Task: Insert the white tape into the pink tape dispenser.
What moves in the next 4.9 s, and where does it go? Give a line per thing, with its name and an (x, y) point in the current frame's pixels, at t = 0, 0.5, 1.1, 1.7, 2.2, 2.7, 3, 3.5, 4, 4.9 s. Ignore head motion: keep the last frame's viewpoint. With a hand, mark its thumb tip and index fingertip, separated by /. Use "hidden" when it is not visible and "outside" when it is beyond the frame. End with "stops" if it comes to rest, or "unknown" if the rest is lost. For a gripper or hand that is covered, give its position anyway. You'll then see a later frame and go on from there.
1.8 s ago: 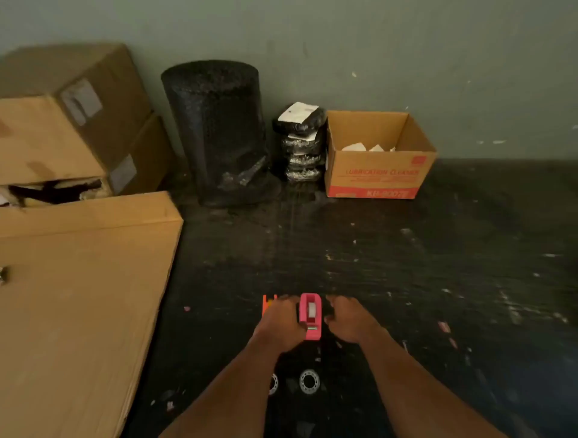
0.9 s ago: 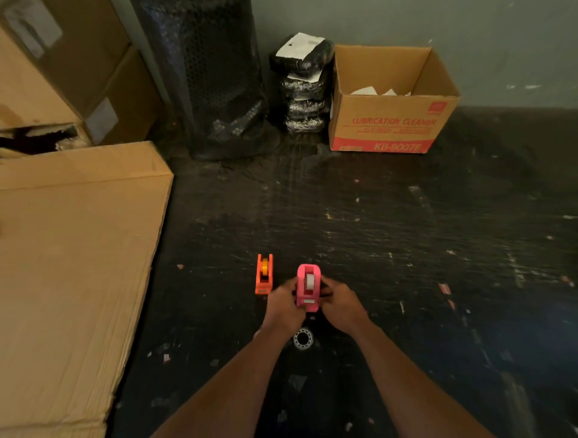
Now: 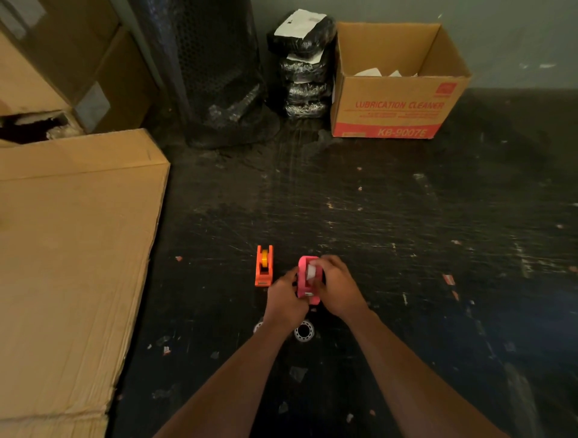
white tape roll: (311, 272) (313, 266) (320, 270) (333, 318) stops
white tape roll: (303, 331) (303, 331) (303, 331) (303, 331) (307, 327) (318, 277) (322, 259) (318, 254) (317, 254) (317, 260)
left hand: (308, 293)/(309, 274) (303, 269)/(305, 257) (309, 273)/(317, 261) (302, 269)/(303, 257) (302, 272)/(305, 260) (301, 264)/(302, 252) (303, 258)/(305, 246) (307, 256)/(310, 245) (307, 255)/(309, 245) (301, 278)/(300, 257)
right hand: (311, 283)/(312, 262) (310, 278)/(318, 259) (320, 280)/(323, 265) (331, 325)/(332, 299) (301, 335)/(311, 310) (314, 290)/(315, 261) (315, 271)/(320, 247) (313, 264)/(321, 243) (316, 265)/(315, 240) (315, 271)/(314, 247)

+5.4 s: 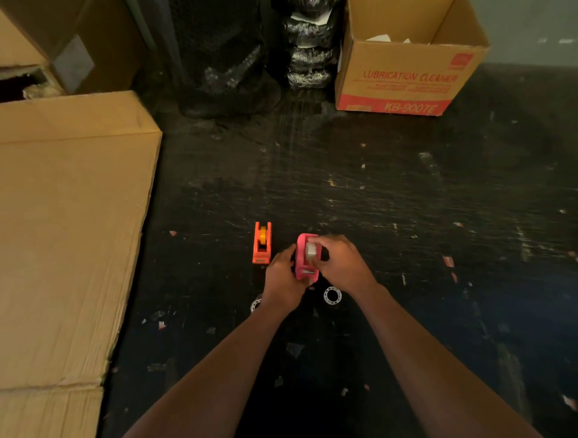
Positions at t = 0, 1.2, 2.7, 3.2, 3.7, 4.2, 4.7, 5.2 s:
left hand: (313, 281)/(297, 246) (301, 269)/(299, 246) (303, 254)/(307, 253) (306, 258)/(309, 255) (309, 250)/(312, 252) (308, 258)/(306, 254) (314, 273)/(309, 272) (313, 276)/(309, 276)
right hand: (313, 257)/(306, 240) (322, 254)/(316, 240) (319, 254)/(313, 241) (321, 253)/(320, 232) (322, 254)/(313, 236) (323, 254)/(321, 231) (322, 254)/(322, 231) (320, 259)/(315, 233)

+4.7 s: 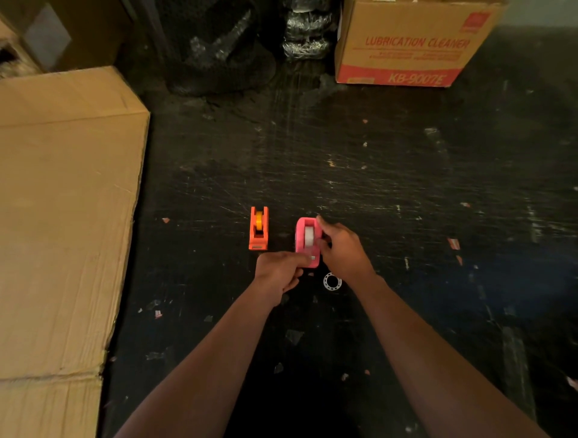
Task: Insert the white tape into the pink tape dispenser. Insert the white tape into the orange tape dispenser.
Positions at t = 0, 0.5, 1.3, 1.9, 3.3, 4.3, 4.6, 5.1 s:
pink tape dispenser: (308, 242) (307, 241) (307, 240) (307, 240) (308, 219) (306, 209) stops
orange tape dispenser body: (259, 228) (259, 228) (259, 228) (259, 228) (259, 228) (261, 229) (260, 237) (256, 277)
orange dispenser side cover: (252, 228) (252, 228) (252, 228) (252, 228) (252, 228) (248, 228) (239, 241) (213, 323)
white tape roll: (309, 236) (309, 239) (309, 235) (308, 234) (309, 214) (308, 204) stops
yellow tape roll: (259, 220) (259, 220) (259, 220) (259, 220) (259, 220) (259, 222) (256, 229) (250, 273)
left hand: (313, 259)/(308, 258) (311, 263)/(308, 263) (304, 261)/(300, 244) (316, 259)/(303, 238) (296, 241)/(297, 213) (248, 235)/(256, 228) (247, 236)/(250, 235) (243, 275)/(244, 258)
right hand: (321, 239)/(321, 215) (319, 245)/(313, 217) (315, 240)/(309, 217) (320, 241)/(318, 214) (325, 233)/(319, 202) (271, 247)/(257, 235) (266, 245)/(265, 240) (258, 280)/(261, 262)

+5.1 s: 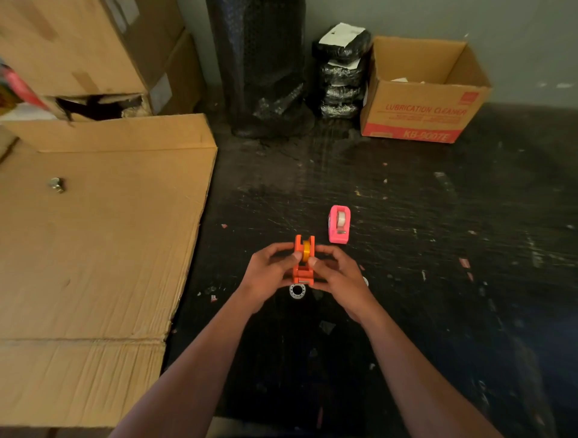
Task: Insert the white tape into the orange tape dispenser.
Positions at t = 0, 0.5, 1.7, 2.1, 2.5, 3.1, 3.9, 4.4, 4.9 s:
orange tape dispenser body: (306, 260) (310, 256) (317, 267) (324, 270) (329, 266) (333, 251) (322, 247) (323, 252) (324, 254)
orange dispenser side cover: (297, 258) (283, 250) (264, 280) (264, 280) (264, 280) (264, 280) (264, 280) (264, 280) (271, 255)
white tape roll: (297, 290) (297, 290) (297, 290) (297, 290) (298, 288) (304, 237) (312, 238) (322, 240) (323, 242)
yellow tape roll: (306, 251) (308, 247) (294, 270) (284, 310) stops
left hand: (299, 254)/(298, 245) (288, 248)/(285, 238) (295, 270)/(291, 260) (296, 310)/(288, 292) (304, 290)/(293, 286) (304, 250)/(301, 225) (306, 237)/(309, 226) (312, 232)/(313, 219) (276, 269)/(269, 256)
right hand: (310, 259)/(311, 249) (314, 254)/(314, 242) (319, 267)/(319, 254) (328, 269)/(328, 257) (334, 264)/(333, 252) (340, 249)/(340, 235) (326, 244)/(325, 229) (327, 249)/(328, 234) (329, 250)/(329, 236)

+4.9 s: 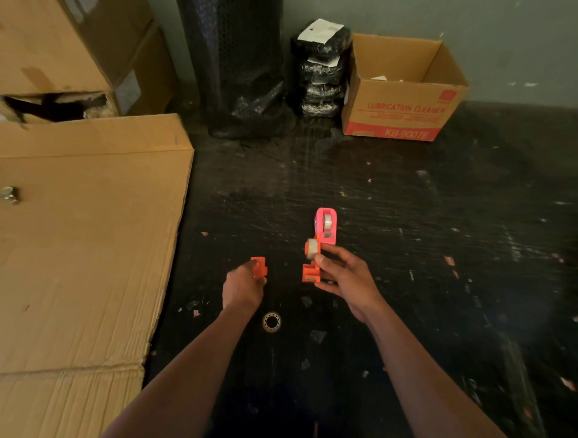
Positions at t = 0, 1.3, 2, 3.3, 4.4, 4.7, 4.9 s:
orange tape dispenser body: (313, 262) (308, 255) (309, 251) (293, 270) stops
orange dispenser side cover: (258, 269) (302, 252) (302, 247) (285, 263) (290, 259) stops
white tape roll: (312, 248) (308, 244) (311, 238) (293, 263) stops
left hand: (263, 279)/(254, 265) (299, 257)/(301, 230) (297, 259)/(301, 230) (283, 269)/(289, 257) (289, 258)/(291, 259) stops
right hand: (318, 258)/(318, 242) (312, 253)/(312, 238) (317, 247)/(314, 234) (302, 272)/(293, 263) (302, 273)/(304, 247) stops

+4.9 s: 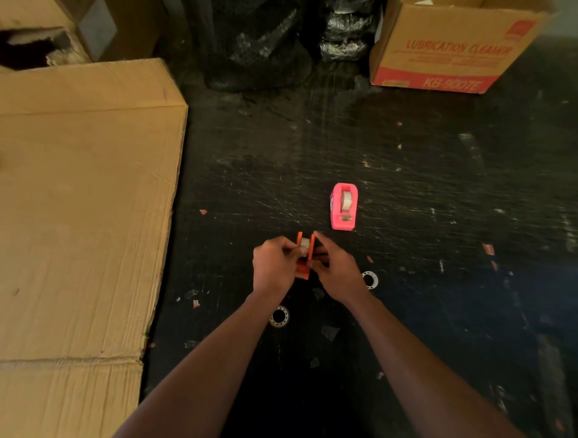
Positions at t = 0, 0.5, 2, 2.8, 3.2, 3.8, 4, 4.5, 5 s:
orange tape dispenser body: (307, 256) (306, 256) (303, 257) (306, 216) (305, 211) stops
orange dispenser side cover: (299, 252) (299, 250) (294, 255) (298, 214) (297, 209) stops
white tape roll: (369, 280) (369, 280) (369, 280) hidden hidden (364, 285) (356, 293) (284, 241) (270, 216)
white tape roll: (305, 247) (304, 247) (301, 248) (305, 208) stops
yellow tape roll: (279, 316) (279, 316) (279, 316) (279, 316) (279, 316) (281, 315) (281, 316) (249, 238) (245, 216)
left hand: (300, 248)/(302, 247) (298, 242)/(298, 243) (284, 287)/(283, 263) (291, 222)/(295, 206) (284, 224)/(284, 210) (293, 325)/(283, 296) (284, 323)/(285, 301) (251, 247)/(249, 224) (246, 220)/(244, 202)
right hand: (313, 262)/(316, 231) (311, 263)/(316, 231) (308, 263)/(314, 228) (318, 221)/(311, 214) (324, 224)/(319, 210) (361, 302)/(362, 270) (354, 304)/(352, 277) (281, 250)/(280, 228) (268, 227)/(268, 208)

